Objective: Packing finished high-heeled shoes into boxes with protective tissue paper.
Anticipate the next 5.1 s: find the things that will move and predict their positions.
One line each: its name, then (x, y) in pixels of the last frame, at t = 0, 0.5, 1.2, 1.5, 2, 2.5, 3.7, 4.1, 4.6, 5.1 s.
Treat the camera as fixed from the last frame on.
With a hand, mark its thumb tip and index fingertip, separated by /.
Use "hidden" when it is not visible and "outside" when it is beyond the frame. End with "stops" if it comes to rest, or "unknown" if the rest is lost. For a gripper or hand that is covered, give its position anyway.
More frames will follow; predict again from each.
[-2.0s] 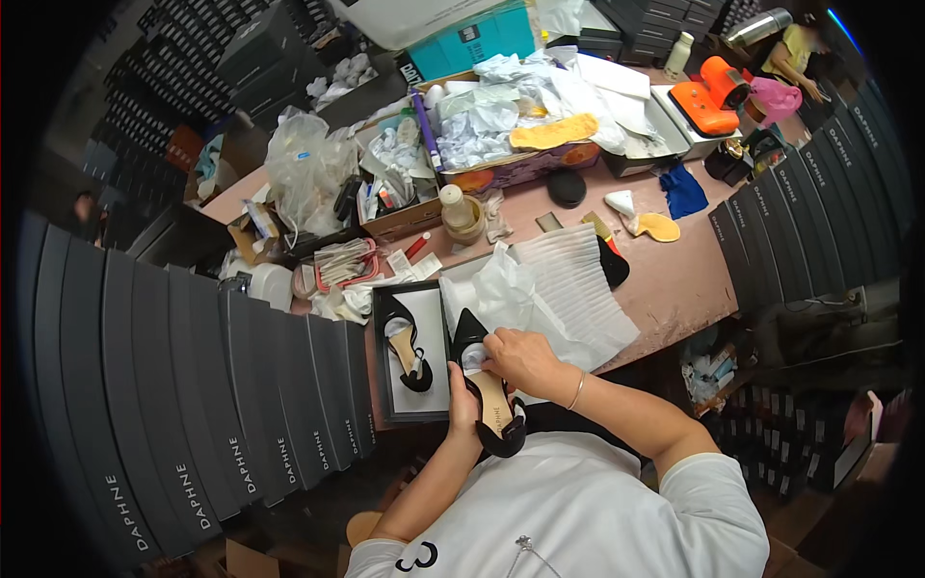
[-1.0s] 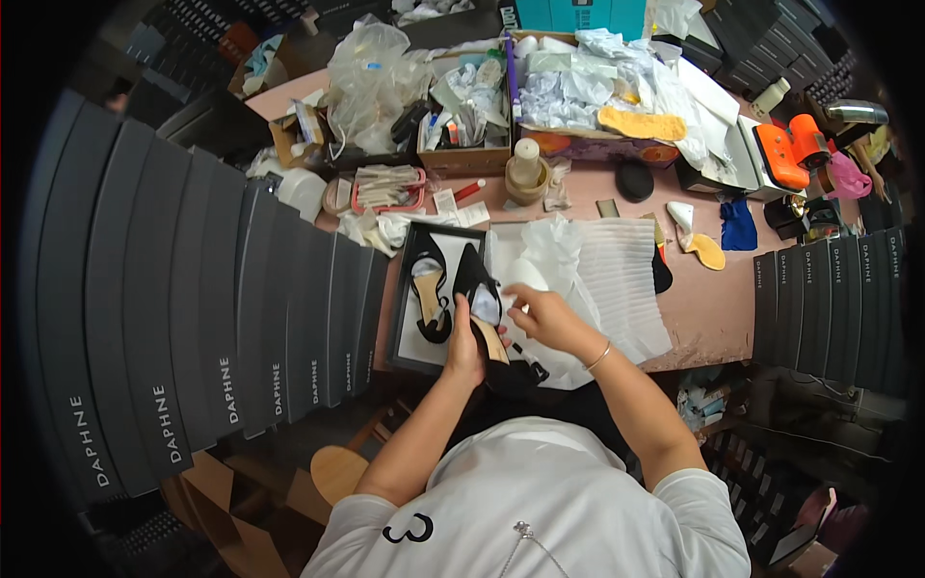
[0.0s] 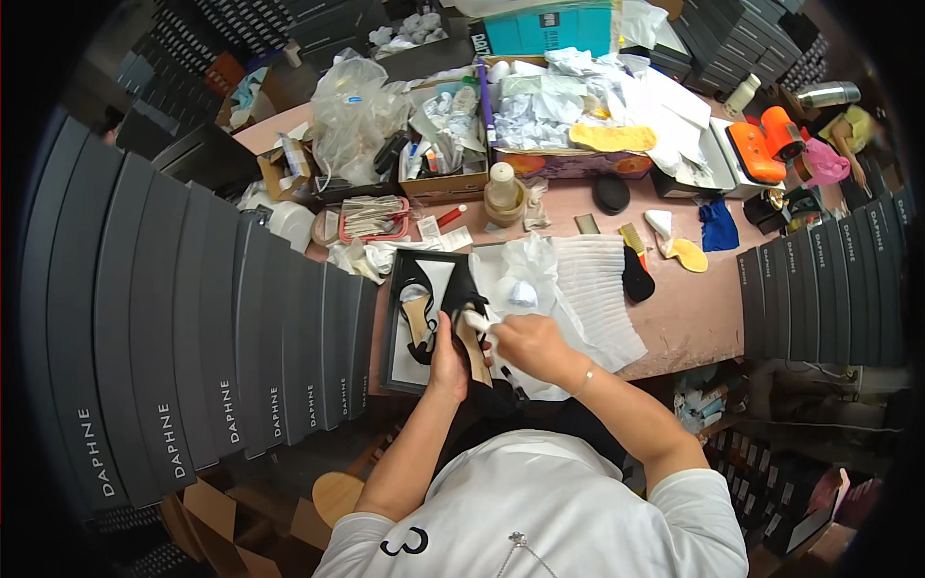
black pointed high-heeled shoe: (471, 344) (457, 339) (476, 359) (488, 361) (468, 371) (477, 353) (475, 363) (503, 363) (540, 337) (511, 344)
crumpled bluish-white paper wad: (522, 296) (522, 296) (522, 296) (522, 296) (522, 293) hidden (471, 359) (499, 331) (548, 312) (515, 317)
white toe insert: (476, 321) (495, 321) (520, 322) (479, 340) (459, 347) (467, 334) (463, 325) hidden hidden hidden
white ribbed foam sheet: (596, 299) (596, 299) (596, 299) (596, 299) (596, 299) (596, 299) (596, 299) (596, 299) (596, 299) (563, 341)
left hand: (436, 312)/(477, 318) (430, 333)/(463, 323) (441, 336)/(488, 339) (452, 337)/(492, 331) (458, 354)/(488, 361) (460, 339)/(487, 332) (441, 332)/(486, 334) (484, 333)/(520, 352) (509, 313)/(551, 329) (485, 325)/(520, 337)
right hand: (504, 339)/(499, 329) (430, 323)/(442, 334) (541, 330)/(546, 326) (480, 367)/(487, 360) (517, 304)/(513, 293) (491, 346)/(484, 333) (491, 365)/(474, 342) (508, 345)/(508, 329) (588, 310)/(592, 271) (555, 302)/(550, 303)

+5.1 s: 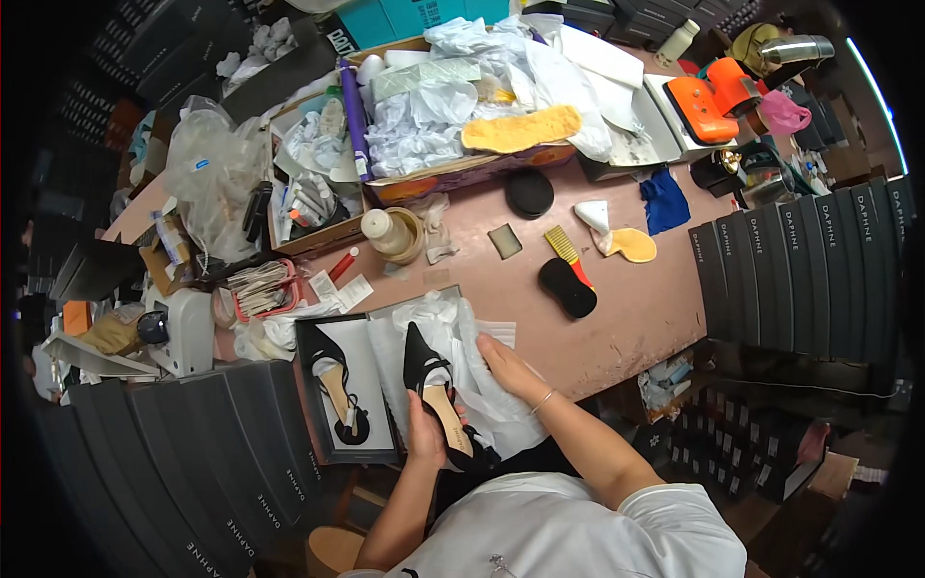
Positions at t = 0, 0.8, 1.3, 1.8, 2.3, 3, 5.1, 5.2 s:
black pointed high-heeled shoe: (439, 402) (378, 416) (339, 390) (403, 370) (393, 372) (405, 382) (385, 428) (397, 415)
crumpled bluish-white paper wad: (435, 376) (339, 411) hidden hidden hidden hidden hidden hidden
small metal thread snips: hidden (312, 284) (408, 291) (489, 421) (456, 451) (439, 453) (504, 233) (504, 233)
white ribbed foam sheet: (499, 376) (526, 333) stops
left hand: (406, 390)/(449, 389) (325, 440)/(363, 411) (275, 415)/(289, 385) (386, 416)/(355, 369) (383, 445)/(344, 393) (400, 459)/(355, 402) (368, 421)/(392, 419) (384, 411)/(413, 409)
right hand: (481, 340)/(477, 334) (302, 292)/(296, 279) (379, 298)/(372, 294) (484, 434)/(471, 433) (458, 482)/(454, 460) (445, 486)/(442, 467) (456, 373)/(441, 335) (457, 443)/(425, 423)

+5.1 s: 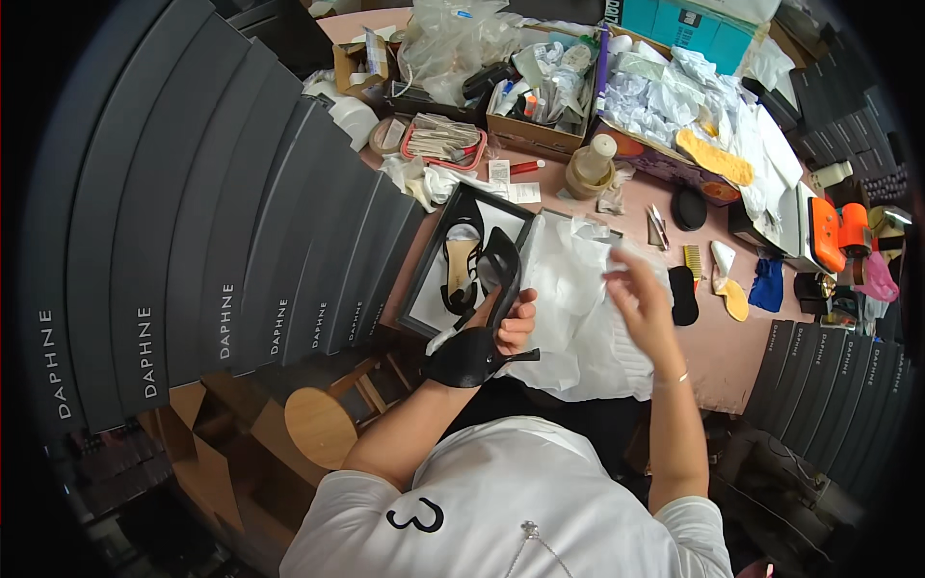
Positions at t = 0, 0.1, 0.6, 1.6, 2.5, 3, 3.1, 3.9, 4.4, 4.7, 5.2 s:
black pointed high-heeled shoe: (486, 315) (504, 311) (636, 344) (579, 328) (554, 266) stops
black pointed high-heeled shoe: (461, 256) (461, 256) (464, 254) (573, 319) (654, 290) (635, 315) (632, 330) (508, 337) (548, 353) (572, 341) (649, 322)
black oblong polishing sponge: (682, 296) (682, 296) (682, 296) (682, 296) (719, 250) (654, 283) (645, 296) (624, 321) (613, 357) (686, 330) (681, 325)
left hand: (505, 288)/(532, 297) (525, 288)/(551, 301) (444, 279)/(472, 254) (569, 318)/(567, 315) (642, 305)/(639, 300) (625, 337)/(629, 319) (624, 342)/(630, 320) (511, 355)/(515, 343) (539, 371)/(543, 367) (554, 329)/(557, 344) (623, 314)/(623, 343)
right hand: (607, 290)/(614, 254) (589, 342)/(587, 303) (595, 369)/(606, 346) (613, 320)/(618, 329) (709, 264)/(720, 240) (653, 322)/(660, 285) (640, 338)/(651, 300) (617, 347)/(603, 320) (612, 389)/(615, 354) (678, 343)/(691, 320) (712, 287)/(713, 282)

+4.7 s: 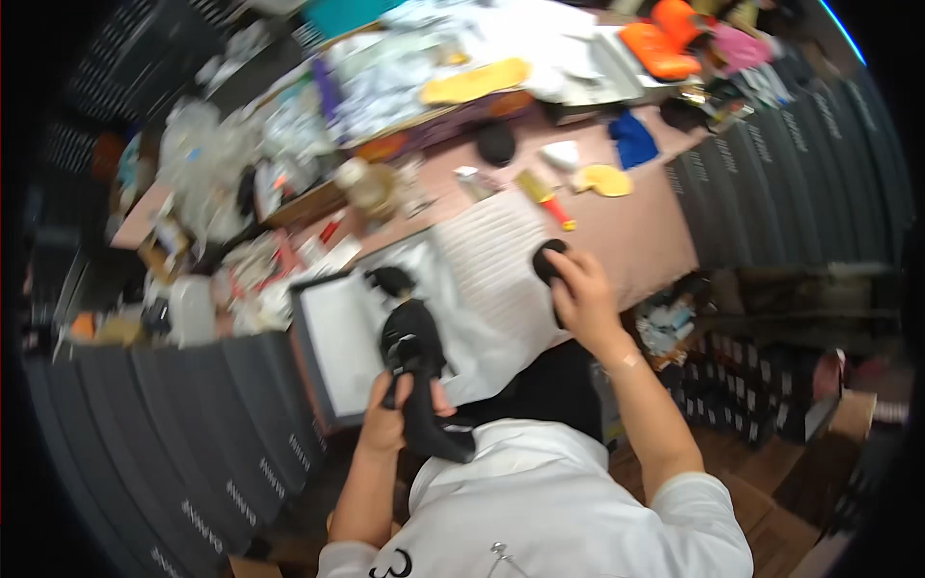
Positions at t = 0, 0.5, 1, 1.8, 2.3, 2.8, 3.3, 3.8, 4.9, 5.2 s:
black pointed high-heeled shoe: (419, 384) (479, 338) (447, 364) (399, 340) (381, 327) (374, 340) (405, 363) (416, 396) (436, 393) (430, 394)
small off-white cleaning rag: (413, 188) (413, 188) (416, 191) (414, 203) (349, 172) (361, 176) (372, 169) (407, 336) (401, 391) (423, 419)
left hand: (409, 377)/(429, 381) (466, 313)/(493, 331) (427, 356)/(451, 373) (366, 340)/(402, 338) (348, 318)/(377, 315) (346, 344)/(372, 337) (392, 365)/(407, 355) (424, 415)/(426, 402) (462, 421)/(461, 412) (450, 421)/(449, 411)
right hand: (556, 283)/(549, 256) (563, 196)/(562, 191) (438, 205)/(431, 203) (413, 195)/(415, 185) (359, 176)/(357, 167) (371, 186)/(366, 161) (381, 176)/(381, 152) (430, 359)/(418, 350) (439, 394)/(412, 393) (450, 411)/(434, 409)

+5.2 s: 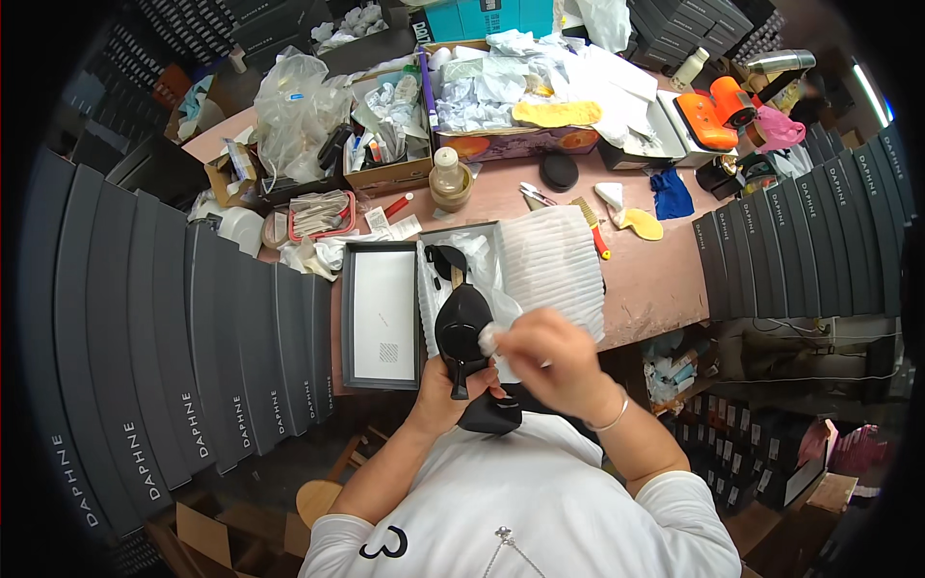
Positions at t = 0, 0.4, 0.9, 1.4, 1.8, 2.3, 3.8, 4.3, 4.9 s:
black pointed high-heeled shoe: (454, 275) (454, 275) (454, 275) (457, 307) (444, 336) (453, 353) (529, 237) (494, 301) (459, 308)
black pointed high-heeled shoe: (470, 355) (463, 338) (403, 310) (375, 312) stops
black oblong polishing sponge: (597, 272) (597, 272) (597, 272) (597, 272) hidden hidden (565, 161) (527, 259) hidden
small off-white cleaning rag: (491, 340) (502, 287) (525, 289) (527, 315) (535, 305) (496, 304) (626, 213) stops
left hand: (492, 371)/(493, 364) (488, 358)/(484, 356) (419, 333)/(411, 329) (464, 292)/(447, 275) (450, 333)/(462, 326) (465, 364)/(473, 350) (536, 273)/(537, 261) (495, 304)/(501, 289) (419, 273)/(468, 275)
right hand: (506, 347)/(500, 336) (510, 318)/(498, 304) (536, 299)/(535, 291) (544, 317)/(542, 311) (545, 306)/(544, 298) (507, 325)/(501, 315) (572, 179)/(569, 162) (546, 303)/(531, 264) (506, 326)/(502, 277)

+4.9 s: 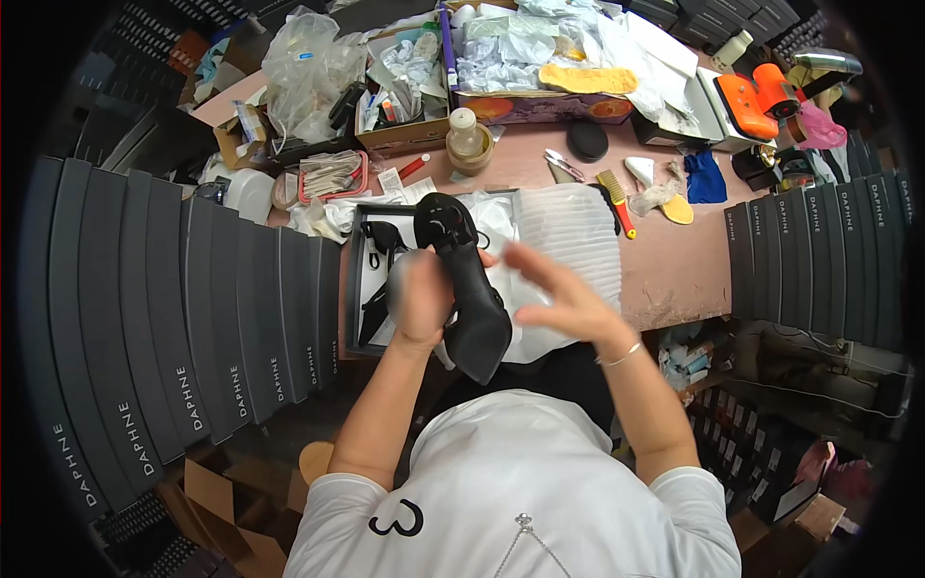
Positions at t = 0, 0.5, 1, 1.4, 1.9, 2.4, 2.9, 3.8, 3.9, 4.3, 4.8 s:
black pointed high-heeled shoe: (465, 286) (510, 289) (536, 329) (534, 318) (602, 263) (595, 289) (595, 289) (595, 289) (595, 289) (595, 289) hidden
black pointed high-heeled shoe: (383, 277) (379, 280) (465, 328) (465, 322) (465, 315) (524, 357) (638, 327) (616, 367) (570, 391) (493, 368) (566, 303)
white tissue paper: (502, 267) (502, 267) (502, 267) (502, 267) (502, 267) (502, 267) (498, 280) (518, 261) (517, 247) (485, 229) (433, 215)
left hand: (427, 243)/(481, 248) (389, 293)/(377, 262) (462, 387)/(465, 335) (465, 397)/(469, 343) (461, 362)/(470, 320) (492, 336)/(512, 299) (487, 195)/(477, 190) (463, 257)/(459, 246) (472, 269)/(478, 250) (419, 282)/(433, 237) (409, 272)/(405, 203)
right hand: (517, 307)/(518, 252) (516, 328)/(510, 299) (539, 376)/(523, 340) (538, 386)/(520, 350) (598, 287)/(601, 264) (555, 417)/(527, 362) (650, 399)/(614, 343) (641, 434)/(587, 376) (608, 466)/(558, 392) (516, 416)/(491, 352) (549, 362)/(556, 299)

